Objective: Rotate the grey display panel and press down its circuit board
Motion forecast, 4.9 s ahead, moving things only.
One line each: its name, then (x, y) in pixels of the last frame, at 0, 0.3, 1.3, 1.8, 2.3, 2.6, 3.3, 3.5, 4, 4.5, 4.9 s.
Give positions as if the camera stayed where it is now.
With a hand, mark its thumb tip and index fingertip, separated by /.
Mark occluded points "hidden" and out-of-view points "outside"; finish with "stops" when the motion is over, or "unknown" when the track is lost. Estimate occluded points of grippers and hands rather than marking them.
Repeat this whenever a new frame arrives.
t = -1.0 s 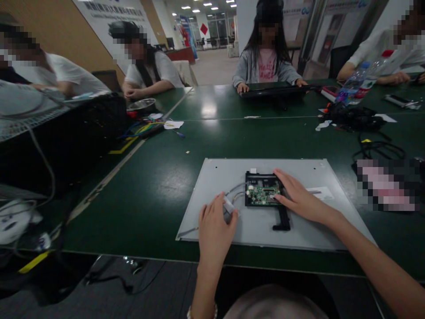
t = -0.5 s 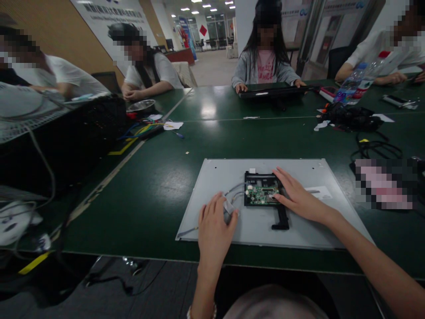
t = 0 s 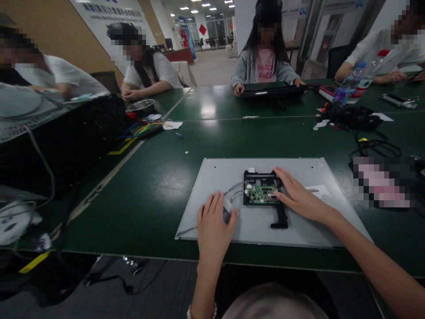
grey display panel: (269, 200) (269, 200) (269, 200) (269, 200) (269, 200) (269, 200) (246, 202) (242, 201) (229, 200) (217, 199) (207, 199)
circuit board in black bracket with grey wires: (262, 191) (262, 191) (262, 191) (253, 194) (253, 194) (253, 194) (238, 194) (235, 193) (221, 192) (210, 190) (200, 189)
left hand: (232, 210)/(225, 194) (233, 210)/(225, 195) (230, 211)/(226, 205) (225, 211)/(223, 202) (230, 229)/(237, 217) (250, 239)/(258, 228) (241, 232)/(243, 219) (236, 230)/(238, 216) (224, 223)/(223, 212) (212, 218)/(210, 210) (202, 214)/(201, 209)
right hand: (277, 194)/(273, 170) (277, 195)/(272, 170) (277, 196)/(272, 171) (285, 193)/(281, 169) (326, 215)/(327, 195) (327, 214)/(327, 197) (320, 210)/(315, 198) (314, 210)/(309, 198) (293, 214)/(287, 202) (275, 216)/(269, 203) (262, 218)/(257, 203)

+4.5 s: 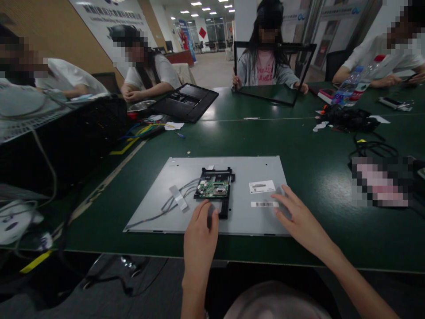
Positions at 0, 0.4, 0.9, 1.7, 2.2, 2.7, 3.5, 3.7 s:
grey display panel: (220, 195) (210, 194) stops
circuit board in black bracket with grey wires: (214, 186) (203, 184) (199, 184) (171, 174) (140, 168) (184, 181) stops
long white tape strip: (179, 198) (179, 198) (179, 198) (141, 182) (110, 184) (114, 183) stops
small white tape piece: (211, 167) (211, 167) (211, 167) (211, 167) (211, 167) (211, 167) (182, 158) hidden
left hand: (216, 212)/(214, 205) (206, 208)/(205, 204) (215, 205)/(205, 210) (178, 188)/(170, 197) (139, 189)/(136, 198) (194, 206)/(187, 210) (181, 159)/(179, 161) (172, 159)/(172, 160)
right hand: (277, 210)/(271, 198) (265, 212)/(259, 199) (260, 215)/(255, 200) (253, 218)/(246, 201) stops

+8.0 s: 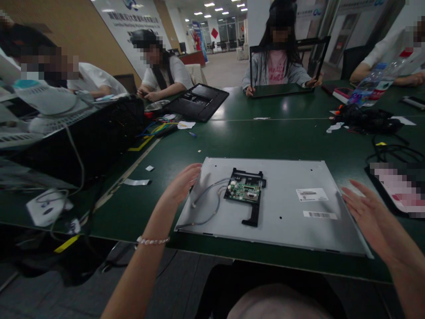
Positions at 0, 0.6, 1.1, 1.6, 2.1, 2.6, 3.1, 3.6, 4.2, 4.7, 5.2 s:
grey display panel: (268, 201) (274, 203) (276, 204) (281, 205) stops
circuit board in black bracket with grey wires: (246, 188) (246, 188) (246, 188) (246, 188) (253, 192) (262, 196) (267, 198) (272, 198) stops
left hand: (202, 170)/(203, 167) (206, 172)/(207, 169) (208, 173)/(209, 170) (217, 182)/(212, 165) (233, 209)/(245, 169) (245, 215)/(254, 173) (250, 218)/(256, 175) (254, 221)/(258, 177) (226, 185)/(228, 166) (158, 160)/(153, 167) (158, 160)/(155, 169)
right hand: (359, 197)/(352, 183) (370, 199)/(358, 186) (363, 203)/(358, 188) (331, 207)/(339, 187) (263, 214)/(264, 173) (276, 210)/(274, 170) (280, 211)/(279, 175) (283, 214)/(282, 178) (284, 208)/(285, 175) (288, 186)/(286, 169) (291, 183)/(288, 168)

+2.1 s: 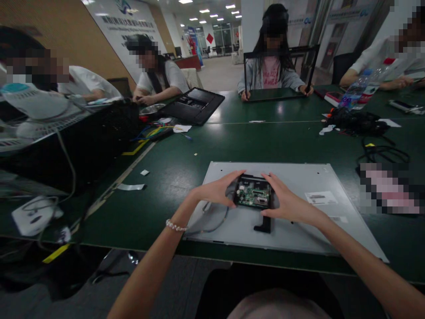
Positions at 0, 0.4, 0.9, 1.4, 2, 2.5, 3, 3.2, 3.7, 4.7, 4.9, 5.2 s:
circuit board in black bracket with grey wires: (254, 192) (262, 195) (267, 198) (271, 198) stops
left hand: (235, 209)/(245, 171) (246, 215)/(254, 174) (251, 217)/(256, 177) (255, 220)/(258, 178) (228, 186)/(228, 169) (159, 164)/(154, 171) (159, 163)/(156, 173) (190, 160)/(190, 164) (265, 178)/(264, 181) (264, 178)/(265, 181) (263, 179)/(265, 181) (263, 181)/(264, 184)
right hand: (264, 213)/(263, 174) (275, 209)/(272, 171) (279, 210)/(277, 175) (282, 213)/(280, 178) (283, 207)/(283, 176) (286, 186)/(284, 170) (288, 183)/(285, 170) (285, 190)/(283, 171) (287, 200)/(285, 175) stops

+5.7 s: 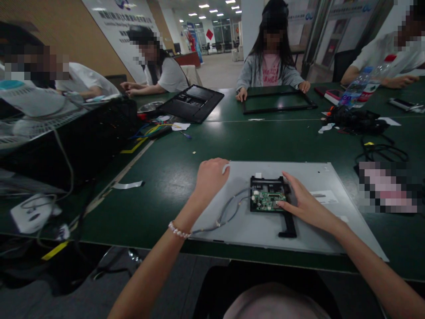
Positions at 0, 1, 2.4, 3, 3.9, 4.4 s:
long white tape strip: (127, 184) (113, 187) (226, 217) (226, 214) (229, 212) (230, 214)
left hand: (228, 168)/(229, 168) (140, 183)/(138, 190) (221, 224)/(225, 212) (222, 223)/(226, 209) (228, 219)/(228, 206) (229, 221)/(228, 205)
right hand: (281, 202)/(283, 173) (285, 194)/(284, 172) (244, 234)/(233, 224) (235, 232)/(230, 231) (233, 268)/(230, 229) (236, 265)/(232, 234)

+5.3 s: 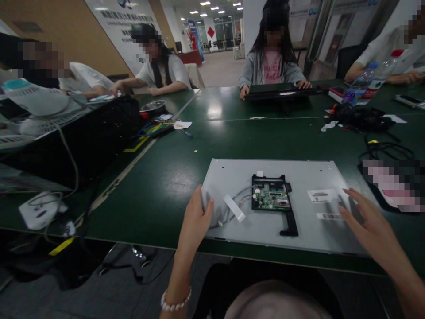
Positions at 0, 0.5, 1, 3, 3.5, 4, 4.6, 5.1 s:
grey display panel: (279, 203) (279, 203) (279, 203) (279, 203) (279, 203) (279, 203) (278, 199) (268, 199)
left hand: (211, 199)/(203, 187) (213, 196)/(207, 183) (245, 204)/(243, 187) (218, 194)/(208, 180) (202, 182)/(200, 174) (201, 182)/(201, 175) (204, 181)/(202, 173) (196, 179)/(195, 173)
right hand: (342, 210)/(345, 191) (329, 205)/(331, 188) (327, 200)/(326, 184) unknown

